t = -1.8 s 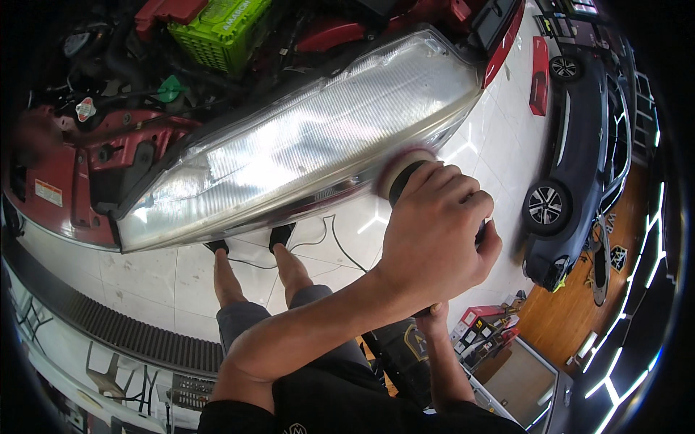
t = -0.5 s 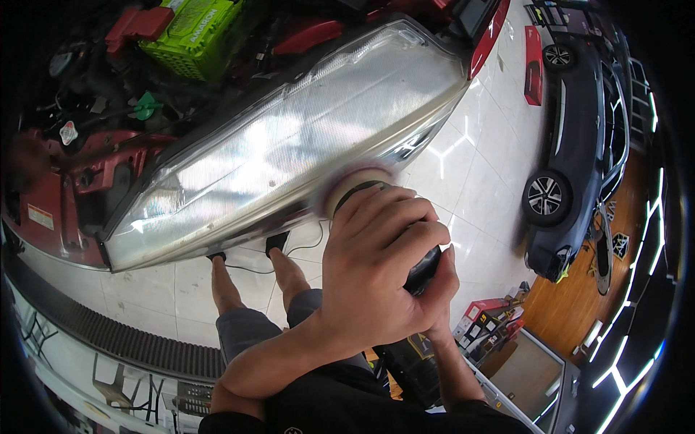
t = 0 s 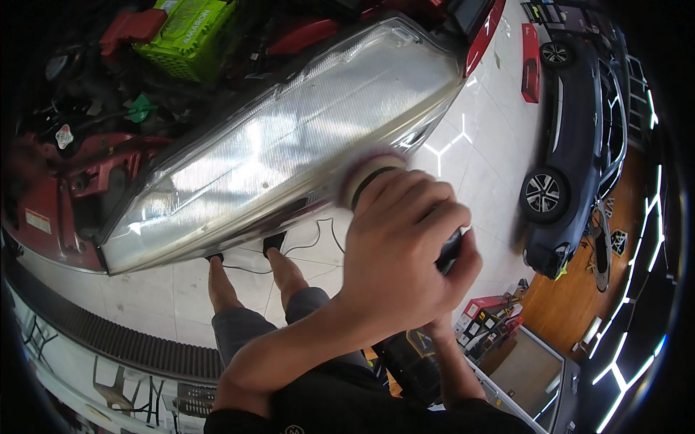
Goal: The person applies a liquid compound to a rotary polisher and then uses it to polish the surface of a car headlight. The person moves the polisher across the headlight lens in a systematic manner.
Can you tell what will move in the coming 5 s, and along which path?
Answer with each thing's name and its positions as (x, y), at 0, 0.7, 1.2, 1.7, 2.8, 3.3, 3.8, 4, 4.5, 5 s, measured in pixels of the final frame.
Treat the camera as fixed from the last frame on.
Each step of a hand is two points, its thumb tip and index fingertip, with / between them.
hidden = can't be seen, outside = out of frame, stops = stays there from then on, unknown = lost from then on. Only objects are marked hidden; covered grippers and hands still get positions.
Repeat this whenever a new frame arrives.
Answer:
black rotary polisher with foam pad: (413, 230) (377, 261) (413, 236) (362, 274) (391, 263) (425, 241) (358, 278) (333, 287) (344, 283) (354, 280)
left hand: (456, 232)/(461, 224) (414, 272)/(417, 255) (451, 247)/(453, 231) (386, 293)/(388, 273) (416, 279)/(419, 263) (450, 257)/(447, 241) (380, 295)/(384, 275) (353, 306)/(354, 291) (354, 307)/(357, 288) (348, 313)/(345, 303)
right hand: (425, 313)/(414, 284) (408, 323)/(401, 284) (428, 312)/(426, 274) (395, 335)/(393, 290) (404, 318)/(407, 293) (402, 317)/(405, 288) (389, 336)/(389, 292) (382, 341)/(382, 293) (379, 337)/(381, 291) (383, 317)/(384, 301)

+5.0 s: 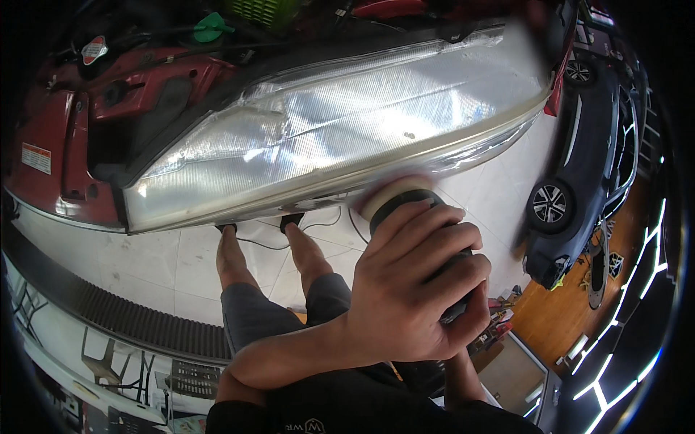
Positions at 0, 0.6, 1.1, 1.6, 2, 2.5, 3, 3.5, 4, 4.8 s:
black rotary polisher with foam pad: (428, 258) (371, 272) (417, 256) (362, 266) (291, 272) (285, 285) (343, 265) (422, 223) (490, 187) (483, 208)
left hand: (474, 285)/(481, 273) (405, 311)/(415, 292) (451, 295)/(459, 284) (379, 320)/(382, 311) (273, 332)/(274, 324) (270, 323)/(271, 308) (376, 299)/(375, 282) (490, 242)/(502, 231) (551, 191)/(553, 185) (550, 208)/(556, 198)
right hand: (432, 301)/(430, 285) (401, 330)/(402, 285) (422, 315)/(419, 277) (403, 304)/(388, 277) (337, 320)/(349, 269) (335, 314)/(346, 264) (375, 289)/(380, 245) (416, 279)/(402, 238) (471, 258)/(438, 229) (483, 279)/(465, 242)

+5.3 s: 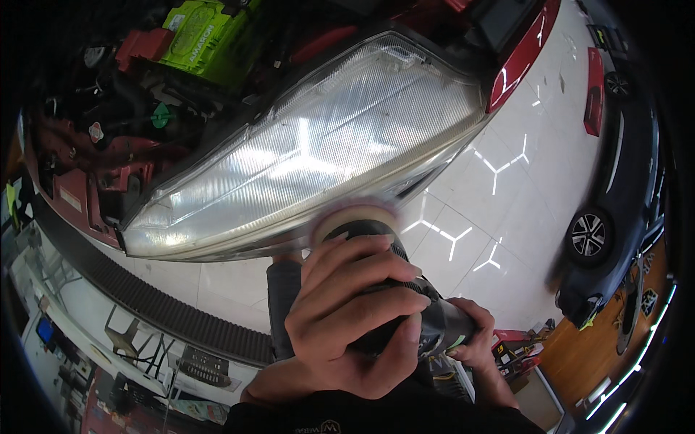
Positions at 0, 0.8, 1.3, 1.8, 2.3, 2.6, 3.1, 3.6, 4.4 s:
black rotary polisher with foam pad: (389, 298) (415, 291) (434, 279) (437, 276) (408, 297) (419, 290) (447, 271) (419, 284) (470, 246)
left hand: (402, 322)/(417, 295) (438, 316)/(459, 280) (469, 298)/(492, 261) (476, 294)/(496, 260) (418, 325)/(433, 283) (437, 321)/(456, 279) (487, 289)/(504, 258) (438, 316)/(459, 277) (511, 264)/(523, 241)
right hand: (443, 353)/(445, 304) (466, 346)/(464, 299) (478, 341)/(473, 296) (477, 339)/(475, 293) (461, 346)/(464, 296) (468, 339)/(469, 290) (487, 327)/(482, 284) (469, 336)/(468, 287) (480, 321)/(477, 284)

